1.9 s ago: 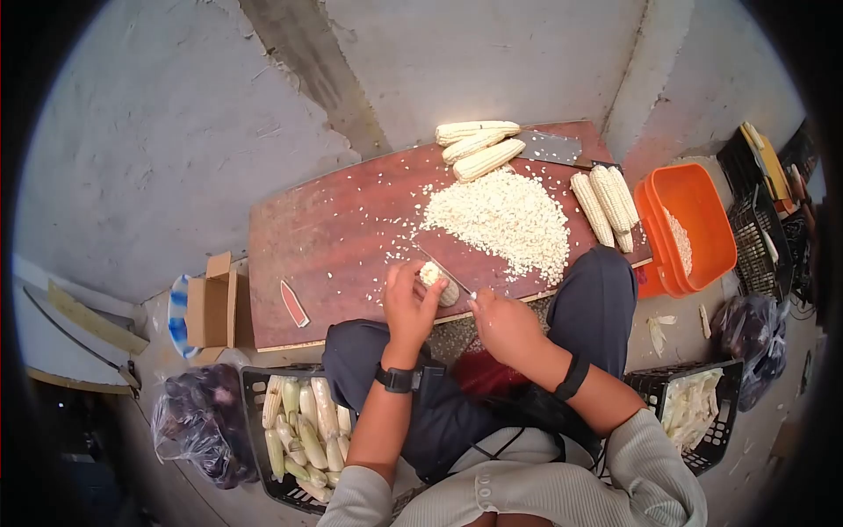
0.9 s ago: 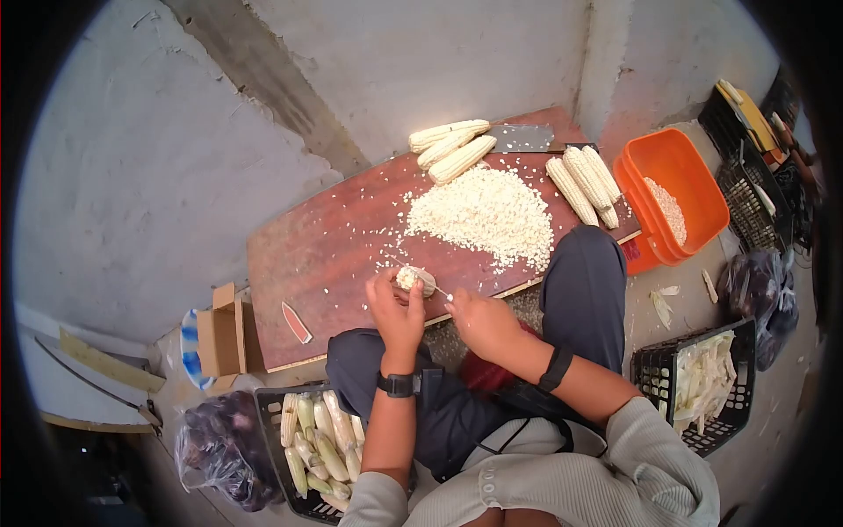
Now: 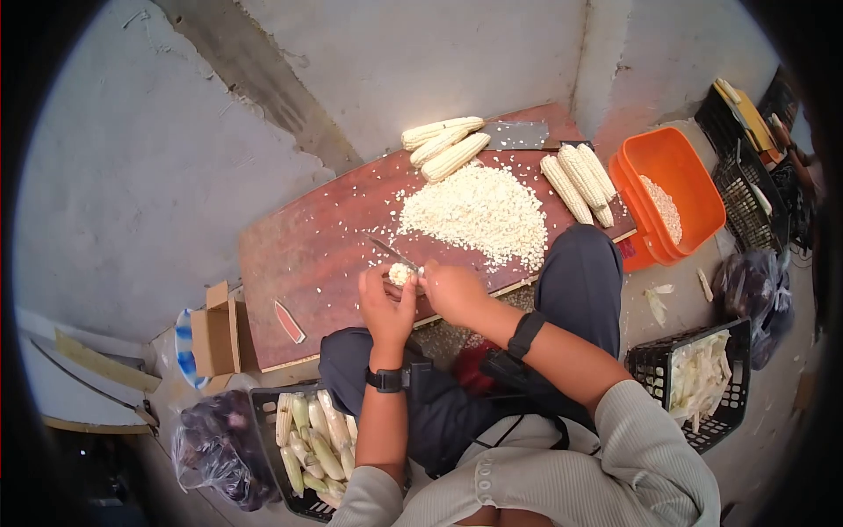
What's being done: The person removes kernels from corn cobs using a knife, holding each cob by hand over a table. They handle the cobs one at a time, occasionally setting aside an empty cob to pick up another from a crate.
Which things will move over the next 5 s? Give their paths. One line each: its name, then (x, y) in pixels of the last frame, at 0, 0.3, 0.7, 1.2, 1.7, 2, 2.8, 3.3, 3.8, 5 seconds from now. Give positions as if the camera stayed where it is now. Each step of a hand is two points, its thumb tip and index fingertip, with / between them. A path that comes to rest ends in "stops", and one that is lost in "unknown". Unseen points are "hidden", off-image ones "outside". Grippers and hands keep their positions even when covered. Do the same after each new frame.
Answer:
small kitchen knife: (398, 257) (421, 251) (428, 291) (429, 273) (429, 256) (431, 299) (421, 267) (433, 296) (412, 279) (412, 273)
left hand: (412, 279)/(392, 269) (404, 286)/(383, 276) (404, 282)/(386, 271) (420, 279)/(403, 270) (395, 283)/(376, 274) (395, 281)/(377, 275) (400, 276)/(386, 282) (397, 273)/(381, 282) stops
right hand: (424, 282)/(434, 280) (441, 282)/(448, 282) (448, 314)/(463, 315) (436, 286)/(438, 284) (440, 277)/(449, 275) (447, 313)/(457, 314) (447, 290)/(450, 286) (452, 316)/(462, 314) (439, 295)/(442, 294) (431, 295)/(436, 295)

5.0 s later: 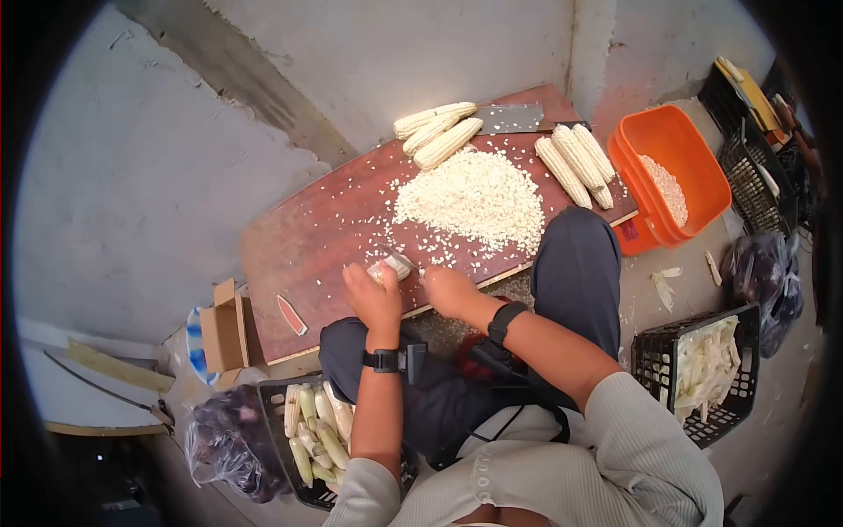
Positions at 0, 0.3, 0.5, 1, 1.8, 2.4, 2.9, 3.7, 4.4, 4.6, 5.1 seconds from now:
small kitchen knife: (406, 262) (427, 272) (425, 282) (405, 260) (417, 270) (416, 284) (412, 260) (412, 261) (421, 288) (411, 276) (413, 269)
left hand: (384, 264)/(369, 274) (386, 273)/(370, 278) (387, 269)/(372, 277) (384, 270)/(373, 275) (402, 273)/(389, 273) (384, 270)/(374, 274) (394, 271)/(385, 273) (381, 262)/(370, 272) (381, 270)/(368, 279) stops
right hand: (425, 283)/(431, 283) (441, 286)/(448, 287) (449, 300)/(455, 300) (429, 277)/(433, 277) (435, 285)/(443, 286) (439, 307)/(449, 307) (438, 280)/(440, 278) (434, 283)/(436, 280) (439, 308)/(448, 307) (432, 297)/(435, 295) (428, 288)/(429, 284)

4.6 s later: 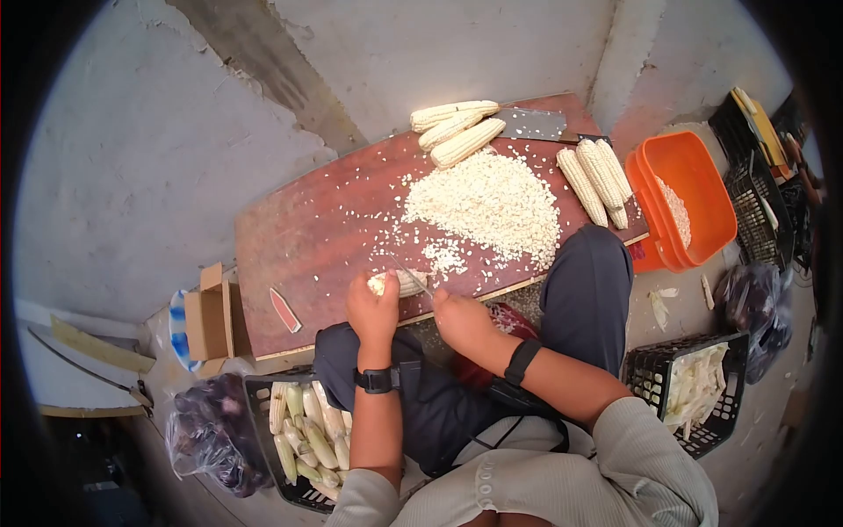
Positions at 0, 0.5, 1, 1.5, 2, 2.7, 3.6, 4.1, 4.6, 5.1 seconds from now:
small kitchen knife: (421, 282) (425, 274) (429, 277) (435, 279) (424, 272) (419, 283) (424, 292) (417, 277) (440, 290) (438, 280)

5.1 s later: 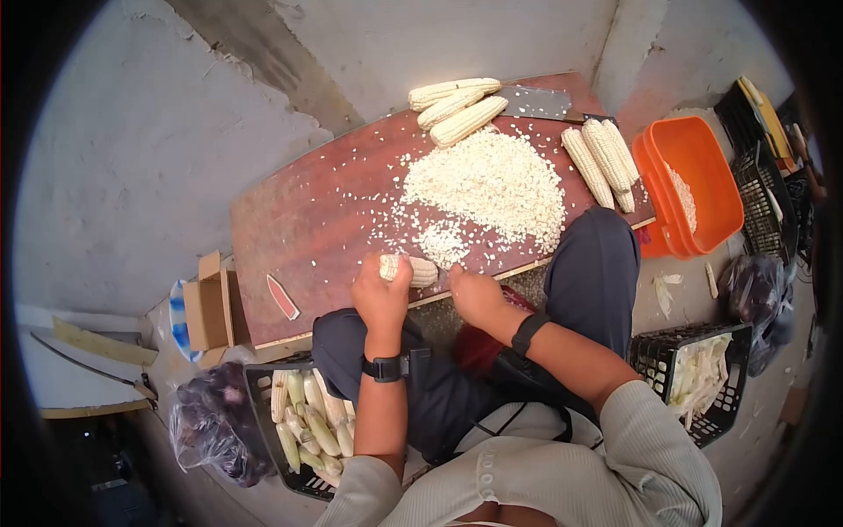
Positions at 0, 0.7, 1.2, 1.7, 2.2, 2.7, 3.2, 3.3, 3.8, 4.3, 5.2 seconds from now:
husked white corn cob: (410, 270) (399, 271) (406, 274) (410, 267) (400, 279) (405, 277) (408, 280) (409, 279) (409, 276) (399, 279) (392, 279)
small kitchen knife: (439, 263) (422, 274) (429, 274) (423, 259) (417, 270) (426, 277) (432, 280) (441, 290) (420, 266) (434, 282) (442, 273)
left hand: (404, 258)/(388, 259) (398, 262)/(384, 269) (389, 265)/(374, 277) (402, 256)/(388, 266) (391, 267)/(376, 281) (399, 263)/(380, 278) (401, 266)/(381, 276) (400, 265)/(380, 277) (399, 261)/(383, 272) (391, 264)/(373, 278) (371, 266)/(360, 279)
right hand: (459, 286)/(461, 283) (442, 294)/(447, 293) (449, 293)/(453, 288) (449, 282)/(454, 281) (435, 292)/(442, 288) (442, 297)/(452, 297) (455, 303)/(456, 298) (466, 314)/(468, 309) (437, 286)/(443, 285) (463, 308)/(467, 304) (458, 295)/(460, 288)

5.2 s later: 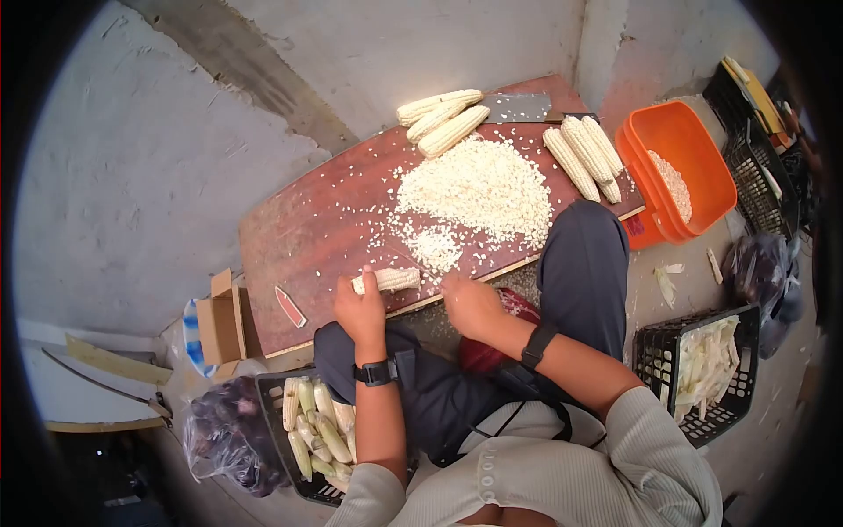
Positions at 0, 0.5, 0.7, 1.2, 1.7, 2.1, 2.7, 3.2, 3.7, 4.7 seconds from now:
husked white corn cob: (387, 281) (393, 270) (400, 270) (406, 265) (388, 277) (393, 275) (382, 278) (382, 278) (386, 279) (379, 262)
small kitchen knife: (433, 273) (429, 276) (434, 282) (417, 250) (422, 284) (420, 278) (415, 283) (411, 283) (422, 266) (432, 240)
left hand: (367, 270)/(359, 283) (391, 266)/(373, 266) (398, 267)/(376, 269) (410, 262)/(389, 267) (391, 272)/(373, 274) (401, 275)/(386, 271) (384, 270)/(371, 277) (386, 270)/(371, 280) (381, 272)/(368, 281) (374, 281)/(363, 275)
right hand: (449, 292)/(452, 286) (442, 294)/(453, 291) (444, 301)/(457, 299) (441, 271)/(447, 270) (442, 308)/(453, 307) (436, 293)/(438, 291) (438, 313)/(451, 312) (430, 304)/(434, 300) (442, 296)/(452, 295) (441, 268)/(442, 280)

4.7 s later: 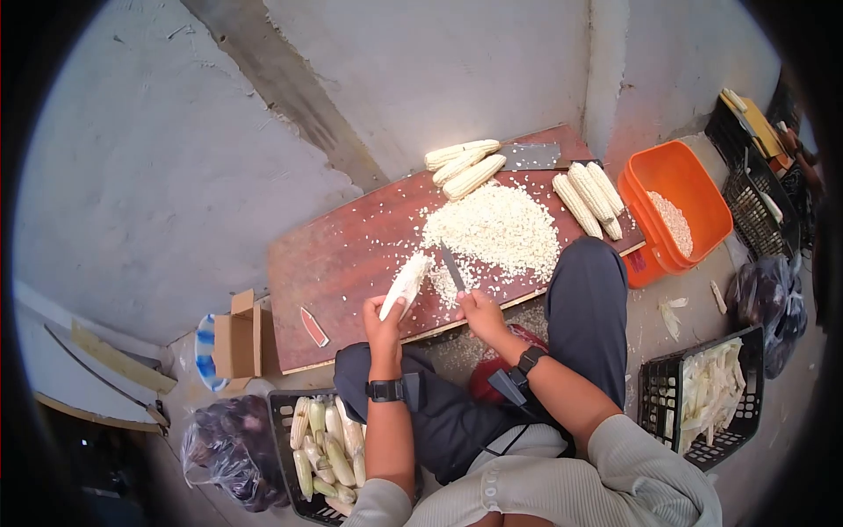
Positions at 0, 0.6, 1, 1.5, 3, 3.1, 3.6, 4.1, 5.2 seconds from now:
husked white corn cob: (406, 286) (404, 295) (417, 295) (411, 300) stops
small kitchen knife: (453, 270) (425, 241) (429, 266) (443, 274) (436, 284) (437, 283) (425, 309) (407, 289) (433, 287)
left hand: (401, 301)/(391, 297) (428, 302)/(413, 280) (419, 300)/(403, 285) (411, 301)/(393, 282) (401, 288)/(390, 295) stops
right hand: (460, 294)/(460, 307) (424, 290)/(427, 277) (436, 297)/(437, 291) (451, 301)/(457, 299) (451, 308)/(456, 307) (452, 306)/(458, 306) (447, 332)/(454, 333) (433, 314)/(436, 312) (448, 307)/(454, 306)

